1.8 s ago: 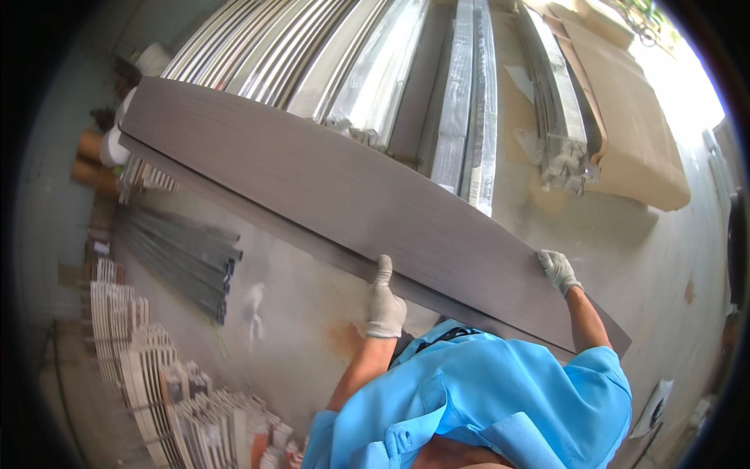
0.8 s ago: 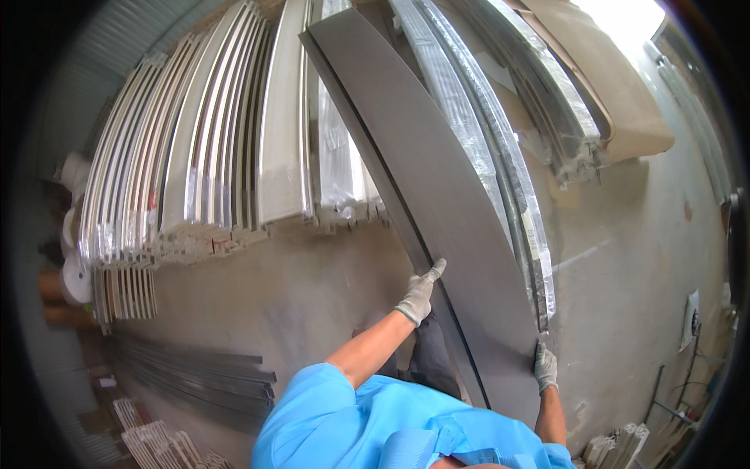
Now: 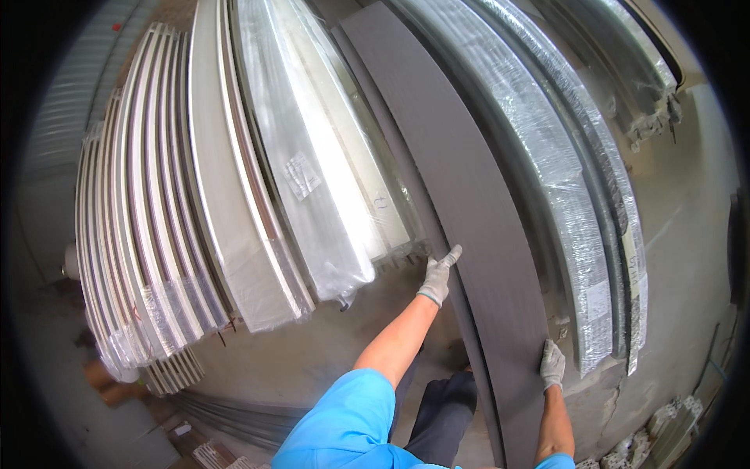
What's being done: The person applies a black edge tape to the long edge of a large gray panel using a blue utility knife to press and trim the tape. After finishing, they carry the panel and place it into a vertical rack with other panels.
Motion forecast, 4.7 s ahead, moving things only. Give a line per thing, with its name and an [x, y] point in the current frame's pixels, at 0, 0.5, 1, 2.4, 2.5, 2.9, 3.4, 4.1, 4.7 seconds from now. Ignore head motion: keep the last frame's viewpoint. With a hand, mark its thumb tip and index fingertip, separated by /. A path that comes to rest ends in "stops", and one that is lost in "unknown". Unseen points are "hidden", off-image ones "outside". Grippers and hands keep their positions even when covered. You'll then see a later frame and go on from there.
long gray panel with black edge tape: [475, 217] [464, 210] [464, 204] [457, 183] [454, 180] [461, 192] [444, 200] [441, 163] [419, 134]
left hand: [461, 244]/[433, 253] [446, 216]/[422, 229] [443, 201]/[422, 214] [456, 279]/[455, 291] [458, 275]/[451, 283] [445, 281]/[446, 281] [444, 280]/[432, 288] [438, 265]/[433, 273] [424, 259]/[425, 266]
right hand: [550, 340]/[546, 349] [530, 298]/[534, 303] [525, 274]/[531, 282] [519, 307]/[530, 310] [518, 300]/[528, 305] [495, 230]/[508, 231] [541, 399]/[536, 403] [524, 356]/[515, 354] [501, 253]/[488, 254]

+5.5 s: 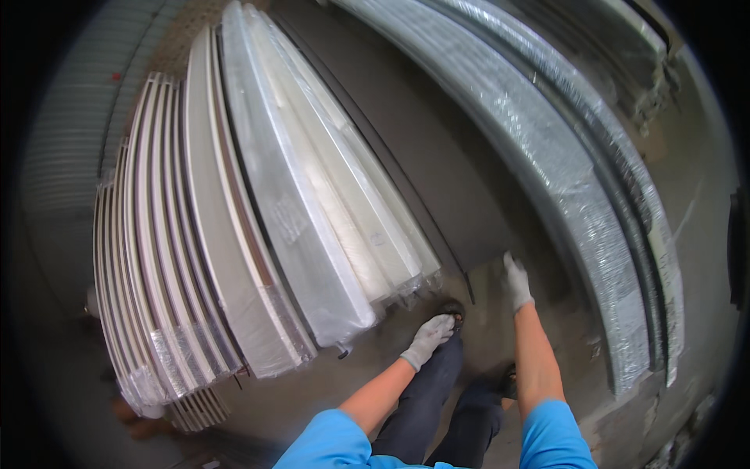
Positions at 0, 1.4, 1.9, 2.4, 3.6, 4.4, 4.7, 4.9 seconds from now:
long gray panel with black edge tape: [383, 103] [366, 81] stops
left hand: [449, 320]/[451, 317] outside outside outside/[391, 465] [363, 443]/[360, 426] outside outside/[342, 466] outside/[370, 462]
right hand: [505, 255]/[508, 253] [610, 461]/[615, 442] outside/[585, 450] [559, 465]/[572, 438] [669, 342]/[665, 350] outside/[428, 449] outside/[536, 449] [617, 423]/[619, 406]

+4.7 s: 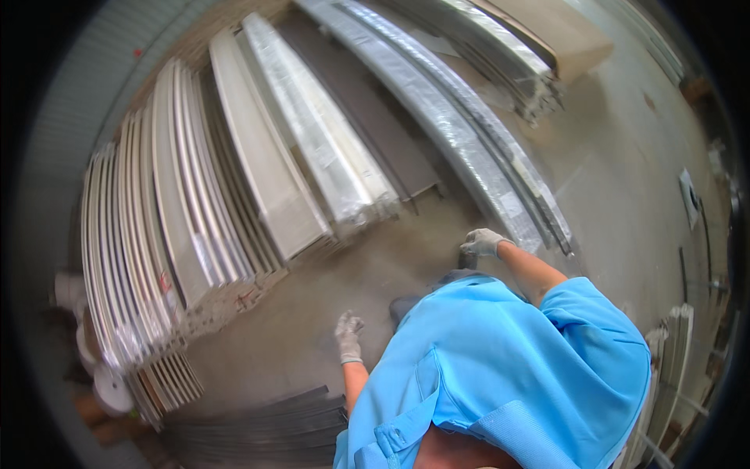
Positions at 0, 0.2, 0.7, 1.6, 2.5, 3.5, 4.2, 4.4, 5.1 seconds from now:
left hand: [355, 320]/[351, 313] [372, 307]/[370, 306] [380, 209]/[377, 203] [451, 111]/[447, 108] [416, 29]/[415, 33] outside/[368, 3] outside outside [345, 8]/[342, 11]
right hand: [463, 248]/[468, 246] [508, 226]/[510, 227] [553, 208]/[551, 214] [567, 73]/[567, 77] [520, 26]/[523, 29] outside outside outside outside

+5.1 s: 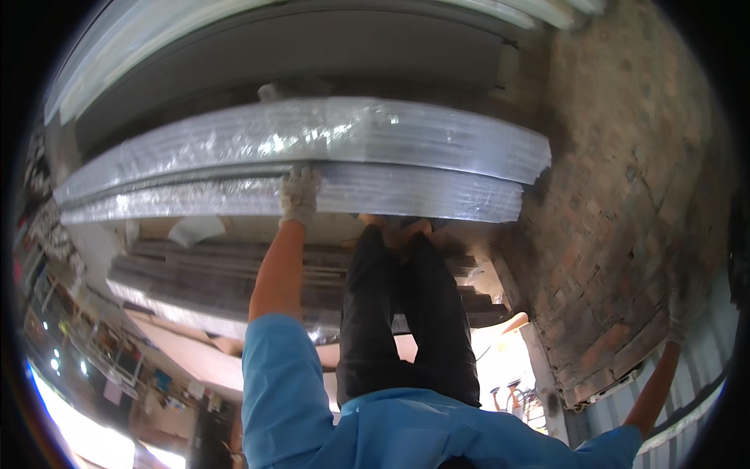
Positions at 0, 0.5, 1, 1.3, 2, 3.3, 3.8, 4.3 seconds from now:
long gray panel with black edge tape: [258, 56] [258, 56] [258, 56] [258, 56] [317, 47] [276, 49] [272, 47] [291, 45]
left hand: [314, 189]/[315, 174] [332, 204]/[337, 193] [416, 124]/[391, 101] [418, 119]/[388, 103] [417, 123]/[391, 109] [410, 122]/[380, 110] stops
right hand: [680, 276]/[694, 261] [678, 286]/[690, 272] [642, 197]/[654, 185] [519, 74]/[510, 81] [486, 77]/[482, 85] [489, 73]/[470, 78] [497, 69]/[477, 76] [501, 67]/[485, 75]

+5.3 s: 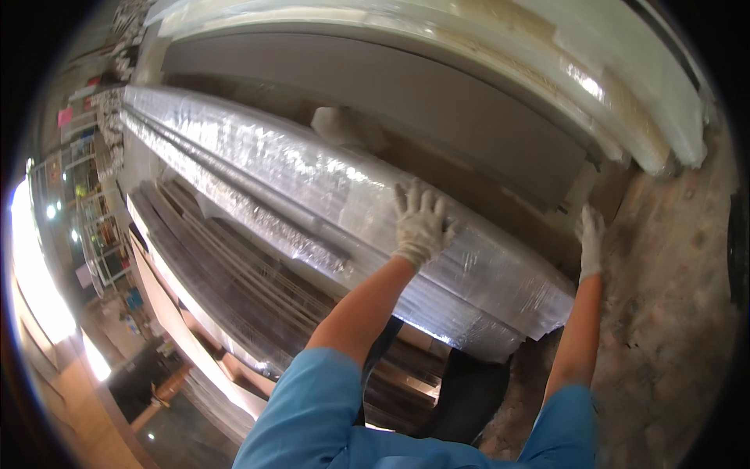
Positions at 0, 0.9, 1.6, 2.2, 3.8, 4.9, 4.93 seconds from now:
left hand: [463, 221]/[439, 191] [242, 349]/[252, 348] [189, 307]/[200, 309] [138, 245]/[140, 247] [98, 129]/[102, 128] [126, 26]/[129, 27] [126, 28]/[128, 29]
right hand: [582, 208]/[579, 205] [409, 316]/[425, 301] [160, 133]/[169, 133] [125, 119]/[128, 122] [110, 105]/[112, 101] [125, 43]/[126, 44] [125, 33]/[126, 34]

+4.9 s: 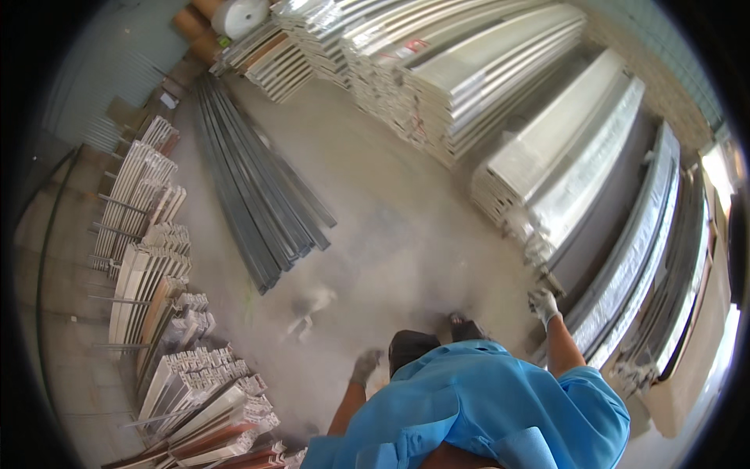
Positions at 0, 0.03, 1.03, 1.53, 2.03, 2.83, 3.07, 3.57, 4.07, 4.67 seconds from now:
piece of clear plastic wrap: hidden hidden [307, 11] [307, 11] [307, 11] [322, 3] [315, 8] outside [317, 12] [315, 24]
left hand: [371, 349]/[378, 349] [375, 353]/[381, 353] [309, 156]/[312, 158] [281, 140]/[284, 146] [285, 16]/[274, 13] outside [299, 5]/[302, 2] outside outside [276, 7]/[276, 9]
right hand: [528, 297]/[528, 300] [527, 273]/[527, 276] [396, 61]/[399, 66] [320, 18]/[326, 16] [313, 5]/outside [321, 9]/[332, 3] [312, 11]/[323, 4] outside outside/[314, 0] [312, 9]/[314, 8]

